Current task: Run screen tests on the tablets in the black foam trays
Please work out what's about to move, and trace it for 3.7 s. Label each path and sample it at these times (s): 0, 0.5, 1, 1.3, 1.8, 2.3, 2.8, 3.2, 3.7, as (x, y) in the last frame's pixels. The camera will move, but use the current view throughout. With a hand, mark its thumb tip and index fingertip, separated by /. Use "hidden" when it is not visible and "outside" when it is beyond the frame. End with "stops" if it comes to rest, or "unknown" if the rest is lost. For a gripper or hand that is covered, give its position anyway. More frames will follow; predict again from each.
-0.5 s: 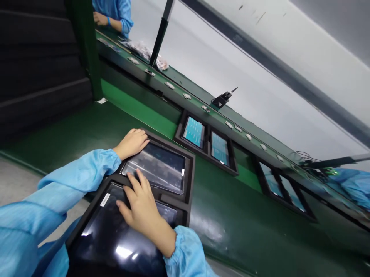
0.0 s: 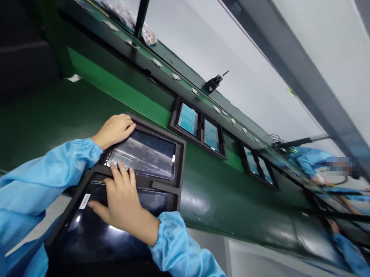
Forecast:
left hand: (136, 126)/(132, 128) (134, 127)/(131, 129) (137, 128)/(131, 128) (137, 129)/(131, 129) (122, 136)/(125, 128) (69, 214)/(88, 200) (111, 240)/(125, 213) (108, 212)/(117, 198) (107, 191)/(114, 181)
right hand: (88, 206)/(105, 181) (147, 228)/(156, 195) (152, 267)/(158, 222) (148, 272)/(159, 223) (164, 186)/(160, 176) (173, 145)/(173, 142) (175, 146)/(172, 144) (176, 147)/(172, 144) (124, 170)/(119, 161)

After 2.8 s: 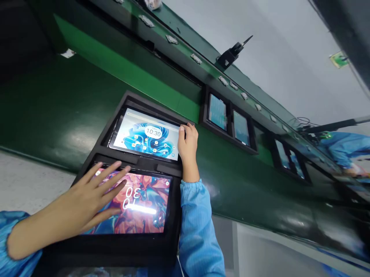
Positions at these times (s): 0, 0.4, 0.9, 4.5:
left hand: (115, 217)/(128, 194) (110, 192)/(120, 179) (110, 172)/(116, 163) (102, 148)/(117, 136)
right hand: (182, 128)/(179, 127) (183, 128)/(178, 126) (125, 152)/(121, 144) (179, 142)/(171, 136)

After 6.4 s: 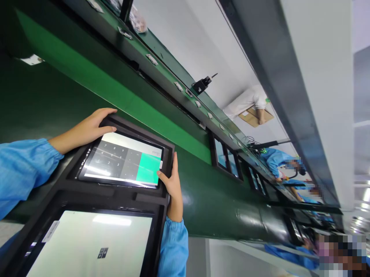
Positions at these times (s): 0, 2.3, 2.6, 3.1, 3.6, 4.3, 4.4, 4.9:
black foam tray with two tablets: (113, 194) (113, 190) (116, 185) (114, 182) (110, 186) (120, 177) (119, 179) (120, 176)
left hand: (118, 124)/(116, 110) (44, 245)/(65, 209) (52, 264)/(85, 238) outside/(27, 233) outside (41, 268)/(33, 227) (45, 267)/(43, 225) outside/(39, 233)
right hand: (159, 170)/(174, 152) (138, 253)/(165, 221) (142, 252)/(167, 222) (136, 249)/(164, 219) (134, 252)/(164, 218) (150, 213)/(166, 190) (151, 210)/(163, 189) (125, 220)/(118, 205)

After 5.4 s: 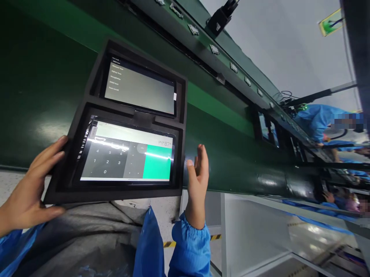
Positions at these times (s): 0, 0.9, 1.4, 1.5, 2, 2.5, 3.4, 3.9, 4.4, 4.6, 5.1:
black foam tray with two tablets: (135, 115) (137, 117) (137, 116) (136, 116) (138, 117) (149, 107) stops
left hand: (66, 196)/(63, 151) (56, 185)/(65, 145) (61, 187)/(82, 150) (67, 190)/(86, 152) (67, 176)/(68, 142) (115, 71)/(122, 68) (121, 43)/(129, 45) (122, 45)/(129, 46) (122, 46)/(130, 50) (123, 47)/(131, 54) (121, 44)/(127, 44)
right hand: (190, 160)/(203, 145) (169, 167)/(188, 143) (173, 166)/(179, 150) (158, 177)/(153, 165) (172, 176)/(175, 161) (143, 169)/(138, 153) (134, 140)/(135, 122) (140, 145)/(140, 136) (124, 147)/(124, 127) (124, 145)/(121, 125) (118, 142)/(123, 121)

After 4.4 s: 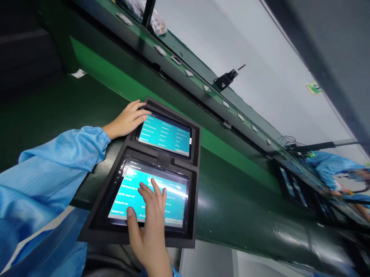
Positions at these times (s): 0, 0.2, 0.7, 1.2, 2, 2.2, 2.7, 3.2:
left hand: (145, 116)/(150, 114) (146, 116)/(150, 116) (145, 115)/(149, 111) (141, 127)/(142, 115) (140, 133)/(144, 131) (139, 132)/(146, 130) (139, 129)/(144, 124) (99, 215)/(103, 179)
right hand: (133, 210)/(137, 191) (133, 208)/(135, 189) (128, 204)/(136, 182) (157, 237)/(156, 223) (132, 248)/(140, 220) (108, 247)/(117, 210) (127, 262)/(151, 219) (160, 251)/(173, 237)

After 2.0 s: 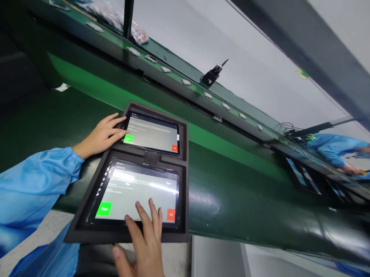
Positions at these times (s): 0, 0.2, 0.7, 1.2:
left hand: (122, 133)/(129, 132) (121, 132)/(129, 130) (120, 129)/(127, 125) (88, 216)/(89, 180)
right hand: (121, 243)/(127, 216) (94, 243)/(103, 208) (115, 258)/(137, 213) (152, 245)/(165, 231)

